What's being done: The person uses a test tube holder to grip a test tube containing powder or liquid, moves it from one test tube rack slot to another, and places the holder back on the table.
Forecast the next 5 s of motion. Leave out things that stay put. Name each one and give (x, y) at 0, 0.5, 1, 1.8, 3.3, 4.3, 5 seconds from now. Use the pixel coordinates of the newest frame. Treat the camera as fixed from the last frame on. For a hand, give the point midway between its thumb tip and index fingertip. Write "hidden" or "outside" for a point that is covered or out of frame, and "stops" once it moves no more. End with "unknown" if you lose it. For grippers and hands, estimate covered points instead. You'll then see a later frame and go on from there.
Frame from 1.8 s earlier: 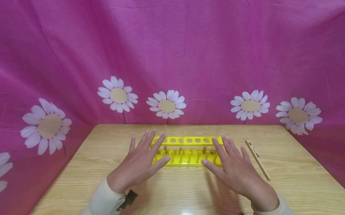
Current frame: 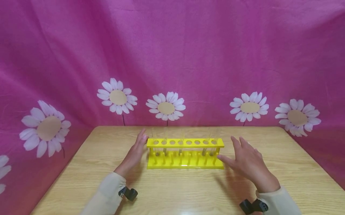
right hand: (224, 145) (231, 144) (241, 142) (252, 147) (255, 155) stops

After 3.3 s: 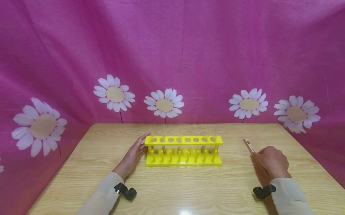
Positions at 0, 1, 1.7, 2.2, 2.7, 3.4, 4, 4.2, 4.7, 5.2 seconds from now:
wooden test tube holder: (253, 151) (253, 151) (252, 152) (250, 147) (248, 140) (244, 132) (236, 130) (230, 131) (213, 133) (201, 132)
right hand: (254, 153) (254, 154) (254, 153) (252, 149) (248, 143) (246, 133) (237, 133) (230, 134) (217, 136) (206, 137)

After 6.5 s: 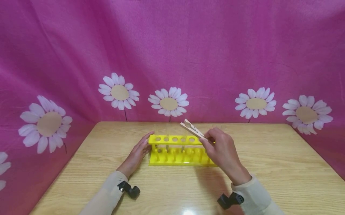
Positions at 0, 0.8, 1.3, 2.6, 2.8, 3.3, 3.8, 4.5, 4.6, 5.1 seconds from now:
wooden test tube holder: (198, 133) (196, 137) (195, 138) (195, 139) (195, 139) (195, 138) (196, 137) (199, 134) (200, 134) (204, 130)
glass test tube with powder: (183, 140) (183, 140) (183, 140) (183, 140) (183, 140) (184, 139) (184, 136) (186, 134) (187, 133) (190, 128)

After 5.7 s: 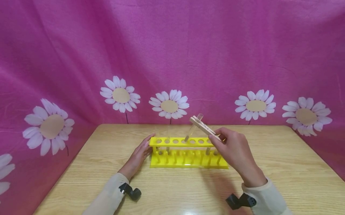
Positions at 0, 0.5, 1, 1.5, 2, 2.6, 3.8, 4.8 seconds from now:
wooden test tube holder: (208, 130) (212, 128) (213, 128) (210, 130) (206, 133) (203, 134) (201, 139) (203, 140)
glass test tube with powder: (194, 127) (198, 126) (200, 127) (198, 128) (194, 132) (193, 133) (192, 138) (192, 142)
right hand: (211, 136) (215, 134) (217, 134) (214, 136) (209, 138) (206, 139) (205, 142) (207, 144)

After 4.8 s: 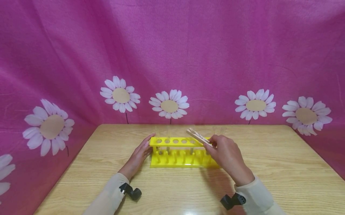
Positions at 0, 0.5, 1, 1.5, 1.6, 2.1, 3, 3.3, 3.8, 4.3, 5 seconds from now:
wooden test tube holder: (203, 140) (202, 140) (202, 140) (203, 139) (203, 139) (203, 135) (205, 131) (207, 130) (211, 128) (215, 125) (231, 121)
right hand: (207, 143) (207, 144) (208, 144) (208, 144) (208, 144) (208, 141) (210, 137) (211, 136) (214, 134) (219, 131) (234, 126)

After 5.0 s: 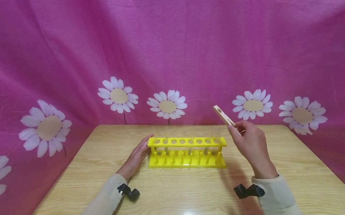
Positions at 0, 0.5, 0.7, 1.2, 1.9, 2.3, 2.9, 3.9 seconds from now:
wooden test tube holder: (229, 121) (234, 121) (237, 122) (238, 128) (244, 143) (243, 149) (242, 157) hidden
right hand: (231, 126) (237, 125) (238, 125) (240, 131) (245, 148) (246, 156) (244, 162) unknown

